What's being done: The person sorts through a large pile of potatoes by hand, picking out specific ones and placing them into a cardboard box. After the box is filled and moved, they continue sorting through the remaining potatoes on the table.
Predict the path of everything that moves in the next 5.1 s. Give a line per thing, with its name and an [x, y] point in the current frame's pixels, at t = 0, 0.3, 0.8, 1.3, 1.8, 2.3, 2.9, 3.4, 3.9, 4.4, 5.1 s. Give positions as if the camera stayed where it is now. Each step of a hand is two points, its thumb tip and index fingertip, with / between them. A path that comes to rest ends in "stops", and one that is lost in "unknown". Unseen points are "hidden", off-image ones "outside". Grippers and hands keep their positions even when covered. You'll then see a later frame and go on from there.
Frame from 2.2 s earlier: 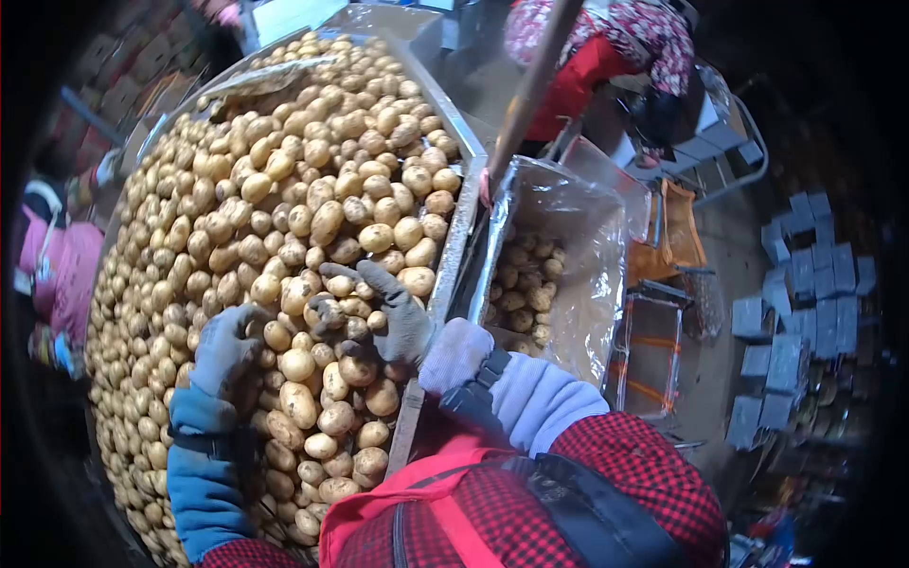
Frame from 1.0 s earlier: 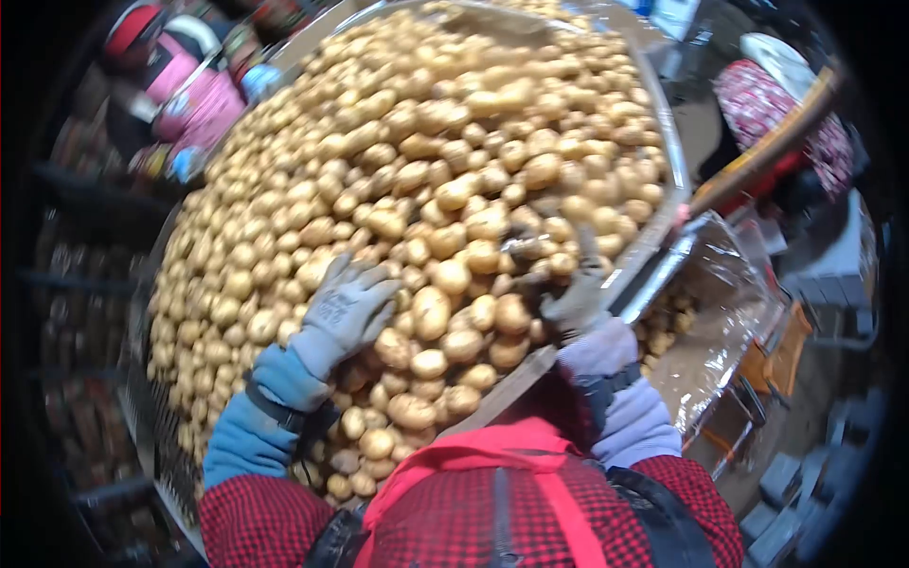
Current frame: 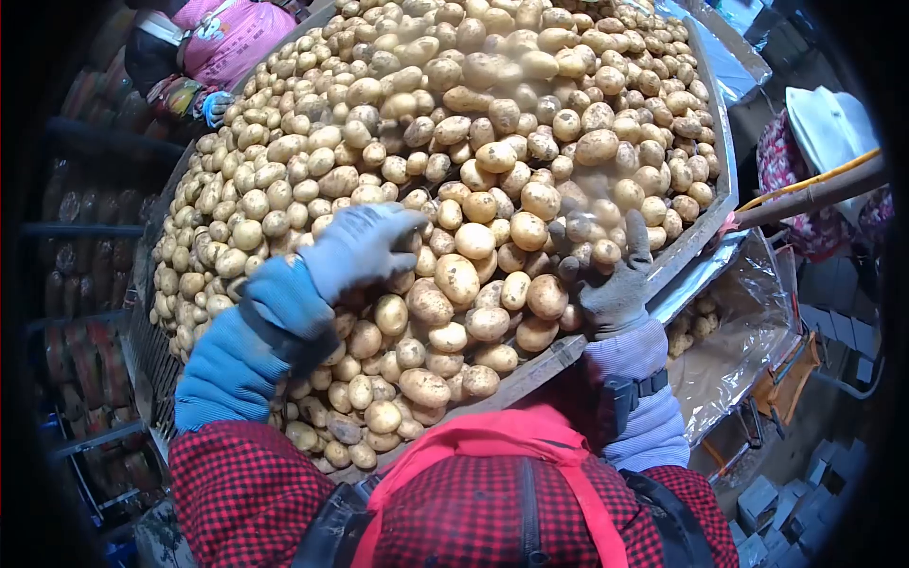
handful of small potatoes: [589, 239] [592, 239] [592, 237] [592, 239] [585, 241] [583, 270] [616, 322] [627, 415] [672, 438] [712, 459] [709, 482]
left hand: [413, 255]/[420, 223] [392, 149]/[378, 113] [438, 240]/[435, 192] [428, 241]/[430, 210] [493, 200]/[491, 168] [583, 297]/[598, 240] [607, 381]/[651, 361] [610, 454]/[649, 446] [657, 475]/[701, 454] [702, 487]/[742, 477] [704, 500]/[742, 480]
right hand: [593, 242]/[583, 207] [638, 222]/[595, 198] [600, 241]/[605, 206] [638, 217]/[595, 199] [637, 221]/[586, 195] [558, 318]/[605, 251] [652, 333]/[609, 301] [659, 402]/[626, 389] [703, 424]/[689, 420] [734, 462]/[736, 448] [725, 486]/[731, 480]

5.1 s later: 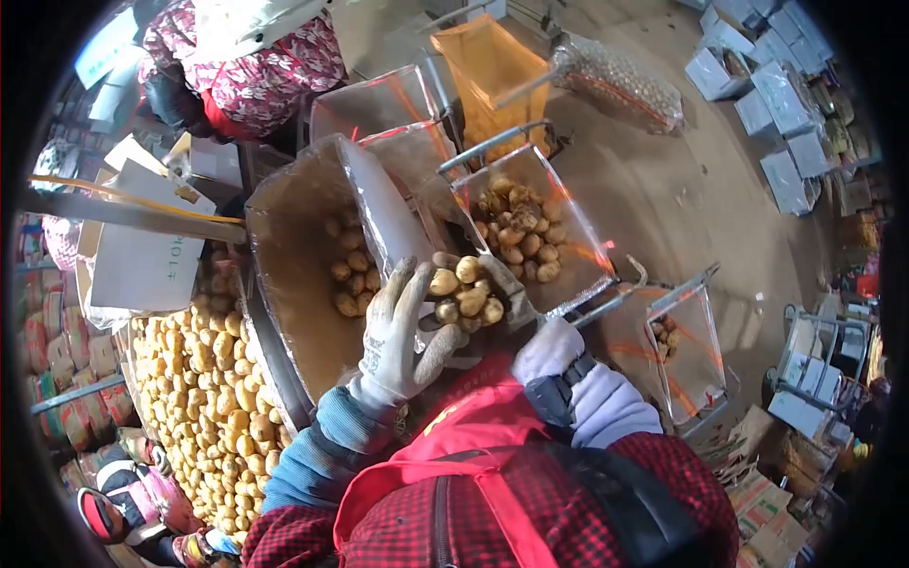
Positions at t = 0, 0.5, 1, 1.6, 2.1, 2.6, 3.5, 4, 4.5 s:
handful of small potatoes: [466, 294] [492, 209] [360, 104] hidden hidden hidden hidden hidden hidden
left hand: [449, 334]/[421, 270] [384, 373]/[352, 334] [351, 404]/[319, 380] [321, 470]/[285, 450] [286, 493]/[242, 478] [242, 434]/[213, 414] [286, 475]/[279, 465] [261, 457]/[242, 447] [311, 532]/[278, 513]
right hand: [490, 257]/[457, 263] [519, 171]/[475, 180] [386, 71]/[374, 81] [249, 291]/[243, 289] [290, 478]/[246, 466] [244, 417]/[212, 407] [223, 427]/[206, 413] [238, 419]/[226, 403] [245, 411]/[234, 397]

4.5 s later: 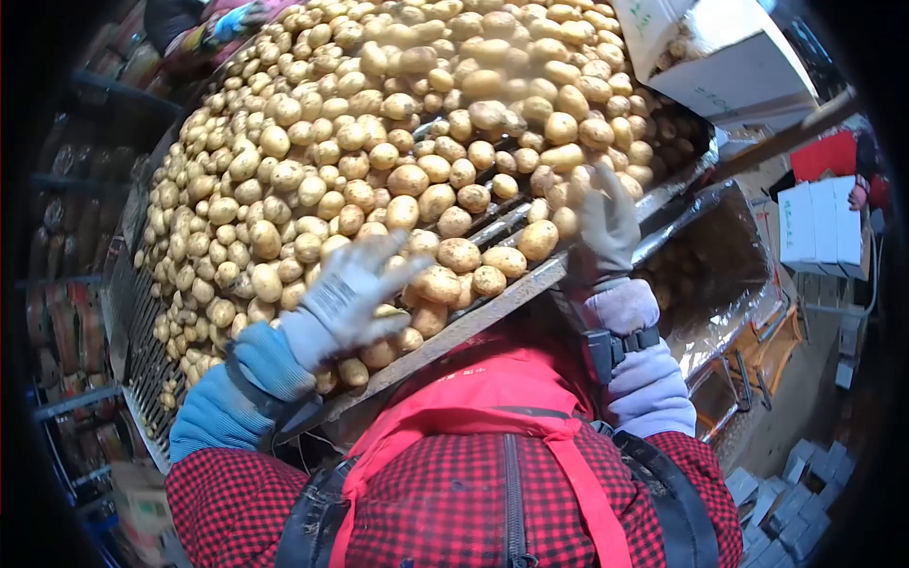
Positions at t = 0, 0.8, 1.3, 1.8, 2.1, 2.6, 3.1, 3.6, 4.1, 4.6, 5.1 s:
left hand: [405, 307]/[427, 247] [431, 87]/[433, 51] [437, 204]/[427, 155] [475, 220]/[477, 172] [416, 102]/[418, 47] [413, 34]/[395, 7] [360, 55]/[342, 30] [315, 82]/[304, 93] [416, 132]/[398, 101] [447, 251]/[446, 206] [396, 114]/[388, 94]

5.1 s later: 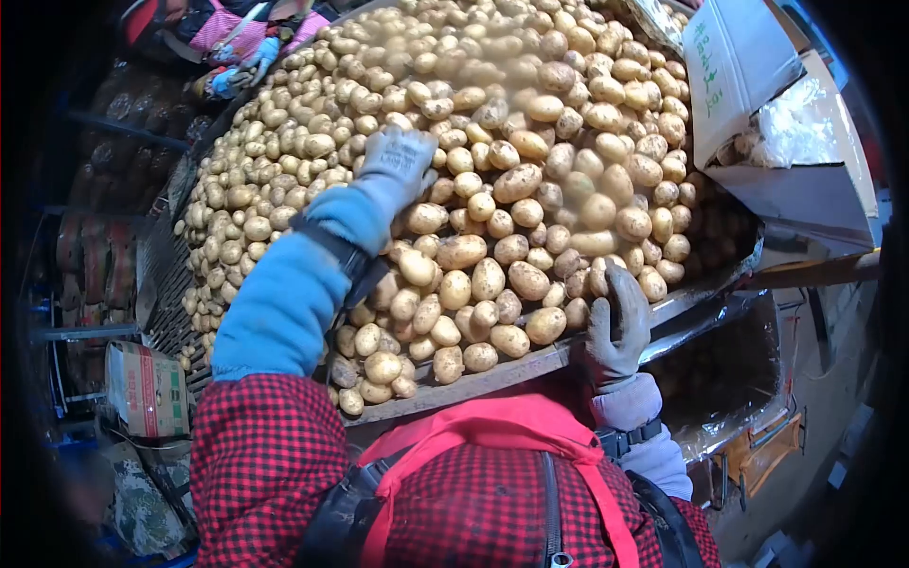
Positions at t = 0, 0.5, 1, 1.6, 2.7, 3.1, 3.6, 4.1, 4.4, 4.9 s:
small yellow potato: hidden hidden [560, 295] [530, 312] [503, 298] [502, 297] [515, 310] [557, 291] stops
left hand: [431, 169]/[426, 144] [444, 160]/[432, 138] [483, 343]/[501, 315] [480, 271]/[475, 227] [318, 265]/[308, 224] [277, 284]/[252, 250] [426, 330]/[453, 286] [480, 268]/[509, 253] [488, 214]/[517, 195] [511, 138]/[532, 90]
right hand: [602, 301]/[613, 270] [613, 298]/[621, 268] [550, 309]/[574, 255] [528, 288]/[505, 268] [504, 274]/[483, 262] [503, 273]/[482, 262] [521, 287]/[496, 270] [574, 268]/[538, 250] [566, 270]/[531, 252] [565, 266]/[527, 254]

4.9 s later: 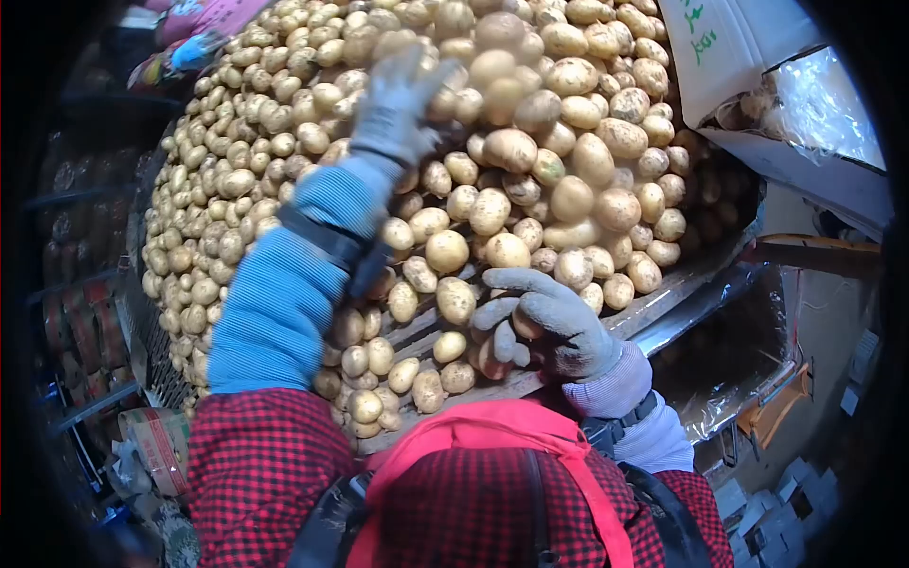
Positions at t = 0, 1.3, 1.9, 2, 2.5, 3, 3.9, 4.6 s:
left hand: [448, 122]/[463, 59] [306, 87]/[286, 91] [463, 122]/[416, 77] [488, 155]/[445, 95] [388, 141]/[361, 128] [534, 177]/[477, 115] [410, 162]/[433, 132] [383, 241]/[378, 200]

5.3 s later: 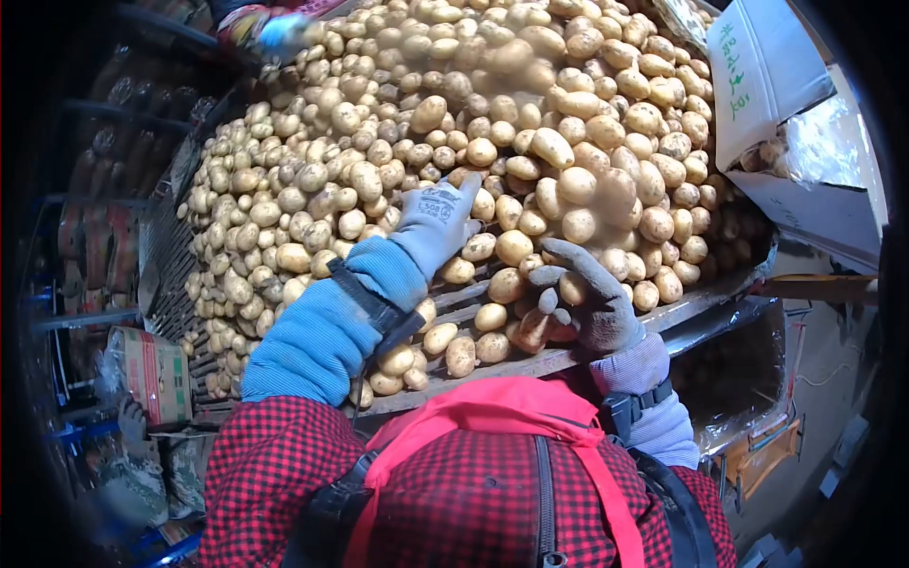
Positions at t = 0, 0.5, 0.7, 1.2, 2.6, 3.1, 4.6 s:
small yellow potato: [572, 288] [577, 267] [546, 260] [551, 245] [544, 248] [547, 247] [543, 228]
small yellow potato: hidden hidden [510, 259] [535, 259] [529, 262] [529, 259] [517, 244]
left hand: [475, 224]/[475, 177] [473, 221]/[467, 177] [517, 233]/[508, 175] [452, 109]/[432, 81] [416, 154]/[421, 124] [436, 210]/[449, 185] [447, 226]/[453, 221]
right hand: [584, 262]/[548, 245] [558, 279]/[561, 212] [543, 270]/[544, 208] [560, 226]/[511, 218] [553, 228]/[506, 220] [552, 230]/[506, 224] [559, 187]/[506, 175]

